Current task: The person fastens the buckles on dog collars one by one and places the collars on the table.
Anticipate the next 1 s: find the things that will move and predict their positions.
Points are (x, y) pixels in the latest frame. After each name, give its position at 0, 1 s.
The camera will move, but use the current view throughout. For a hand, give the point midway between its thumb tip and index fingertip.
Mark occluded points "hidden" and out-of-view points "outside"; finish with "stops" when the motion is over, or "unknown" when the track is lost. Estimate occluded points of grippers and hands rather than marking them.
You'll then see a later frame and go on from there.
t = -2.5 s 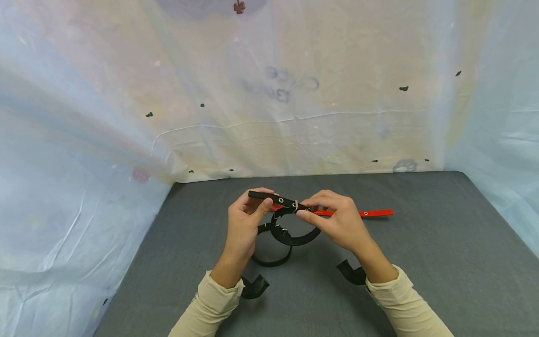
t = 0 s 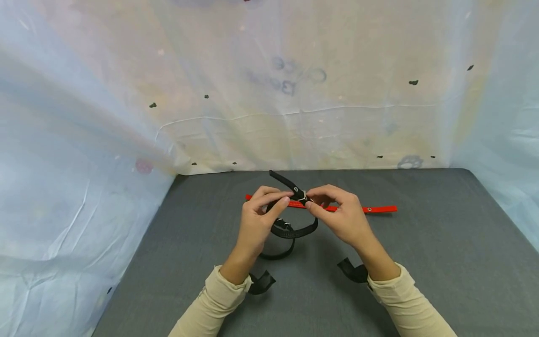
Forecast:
right hand: (303, 202) (293, 209)

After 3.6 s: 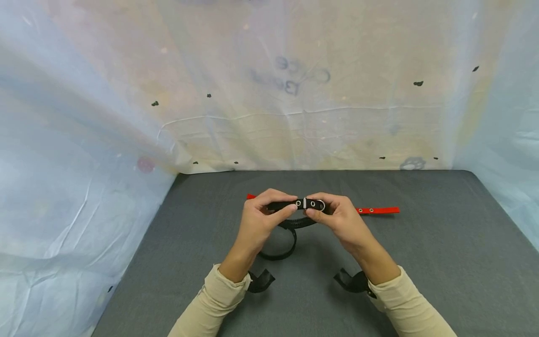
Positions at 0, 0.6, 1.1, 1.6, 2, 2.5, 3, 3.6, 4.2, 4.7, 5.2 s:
right hand: (299, 210) (299, 208) (299, 209) (299, 207) (297, 210) (303, 204) (302, 201) (304, 202) (306, 202) (310, 196) (305, 202)

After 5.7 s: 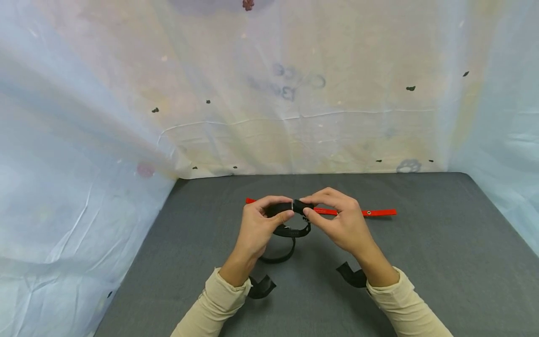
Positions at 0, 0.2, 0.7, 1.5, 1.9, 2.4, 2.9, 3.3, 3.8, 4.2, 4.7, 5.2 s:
black dog collar: (288, 218) (288, 219) (289, 218) (292, 217) (293, 217) (292, 218) (294, 222) (292, 218) (295, 220) (295, 219) (298, 215) (294, 209)
left hand: (291, 208) (291, 208) (291, 207) (290, 204) (285, 202) (286, 203) (289, 207) (284, 203) (289, 205) (287, 205) (279, 197) (270, 193)
right hand: (300, 208) (299, 209) (298, 210) (296, 209) (296, 208) (294, 211) (291, 217) (293, 213) (296, 212) (295, 214) (298, 209) (311, 200)

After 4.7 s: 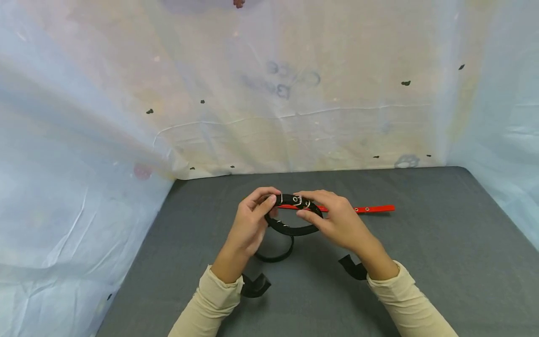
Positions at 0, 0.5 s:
right hand: (294, 208) (307, 199)

